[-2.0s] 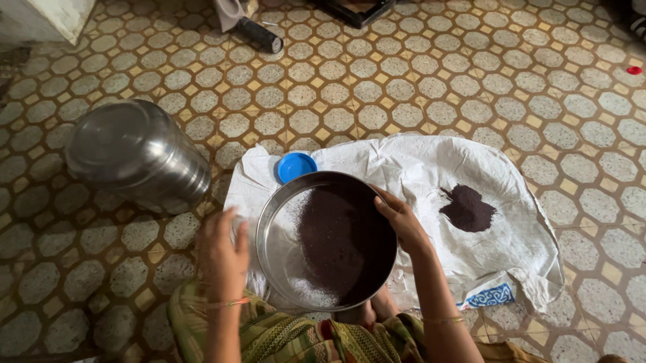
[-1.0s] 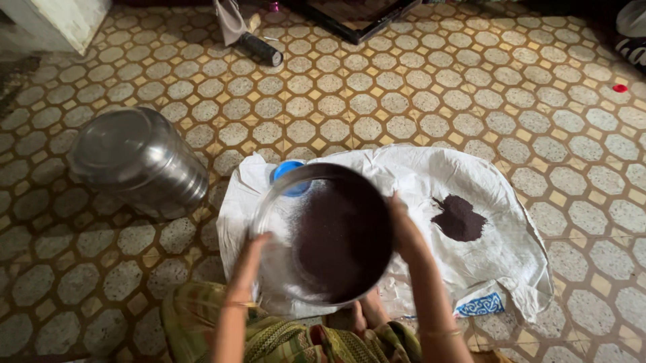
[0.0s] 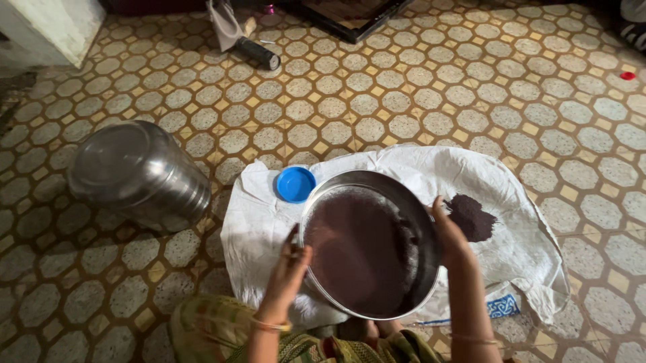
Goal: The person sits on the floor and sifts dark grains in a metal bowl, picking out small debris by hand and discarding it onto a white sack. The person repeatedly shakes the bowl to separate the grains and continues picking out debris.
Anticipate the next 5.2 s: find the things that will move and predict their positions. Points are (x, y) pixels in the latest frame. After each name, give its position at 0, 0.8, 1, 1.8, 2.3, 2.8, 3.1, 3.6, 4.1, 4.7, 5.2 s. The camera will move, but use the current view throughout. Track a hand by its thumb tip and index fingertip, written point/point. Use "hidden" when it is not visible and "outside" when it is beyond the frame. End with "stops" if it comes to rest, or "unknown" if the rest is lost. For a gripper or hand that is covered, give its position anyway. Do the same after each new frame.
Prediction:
round metal sieve bowl with dark grains: (368, 244) (296, 259) (329, 254) (344, 259) stops
left hand: (309, 245)/(299, 224) (223, 262)/(237, 257) (270, 258)/(264, 249) (295, 243)/(278, 222) (308, 226)/(309, 230) (309, 223)/(305, 224) (310, 216)/(303, 216) (309, 226)/(309, 227) (308, 221)/(305, 220) (321, 228)/(325, 231) (319, 227)/(321, 230)
right hand: (437, 198)/(407, 208) (372, 213)/(352, 216) (390, 204)/(373, 209) (387, 215)/(381, 212) stops

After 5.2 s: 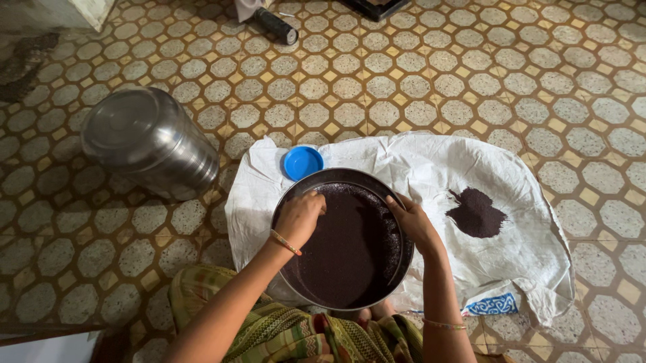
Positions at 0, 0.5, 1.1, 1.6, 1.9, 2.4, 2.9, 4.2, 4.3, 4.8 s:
left hand: (318, 206)/(320, 209) (324, 211)/(322, 209) (320, 213)/(323, 214) (325, 212)/(328, 212) (319, 214)/(328, 212) (318, 214)/(328, 210) (325, 223)/(329, 220) (302, 250)/(300, 247) (304, 247)/(303, 249) (298, 242)/(298, 246)

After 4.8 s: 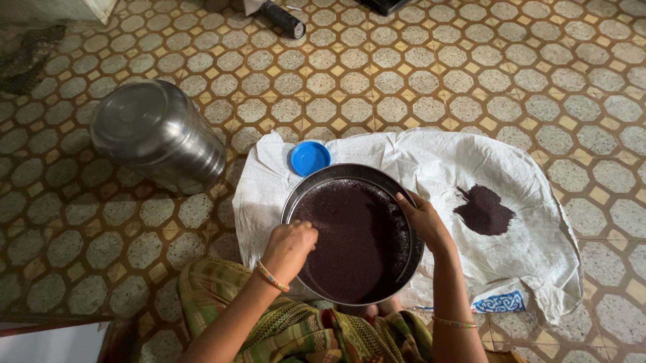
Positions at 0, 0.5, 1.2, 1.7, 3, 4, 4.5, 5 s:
round metal sieve bowl with dark grains: (352, 234) (353, 234) (353, 234) (353, 234) (352, 234) (353, 234) (352, 237) (349, 247)
left hand: (307, 237)/(306, 241) (317, 235)/(310, 235) (318, 216)/(310, 219) (331, 263)/(330, 261) (327, 223)/(335, 224) (301, 210)/(297, 206) (264, 211)/(266, 207) (272, 208)/(271, 203)

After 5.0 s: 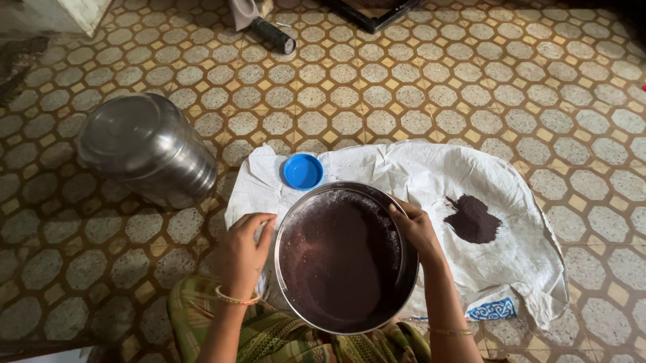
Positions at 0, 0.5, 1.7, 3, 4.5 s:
left hand: (270, 221)/(269, 216) (298, 220)/(299, 213) (314, 240)/(310, 241) (314, 217)/(309, 220) (252, 203)/(247, 203)

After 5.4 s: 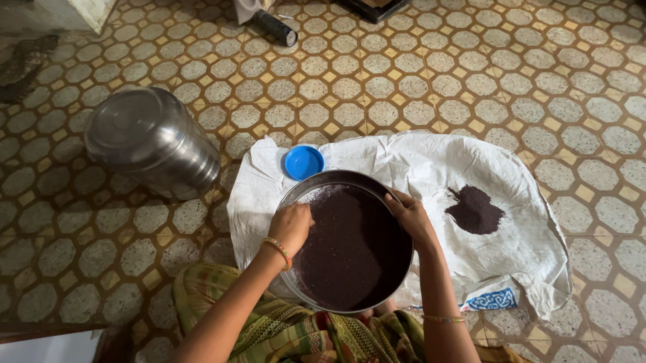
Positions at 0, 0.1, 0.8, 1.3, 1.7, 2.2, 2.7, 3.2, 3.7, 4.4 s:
left hand: (309, 218)/(304, 218) (306, 212)/(302, 208) (310, 236)/(311, 236) (308, 237)/(312, 236) (236, 204)/(235, 196) (326, 245)/(323, 241) (332, 252)/(328, 249) (326, 247)/(323, 244) (328, 243)/(319, 241) (327, 249)/(324, 245)

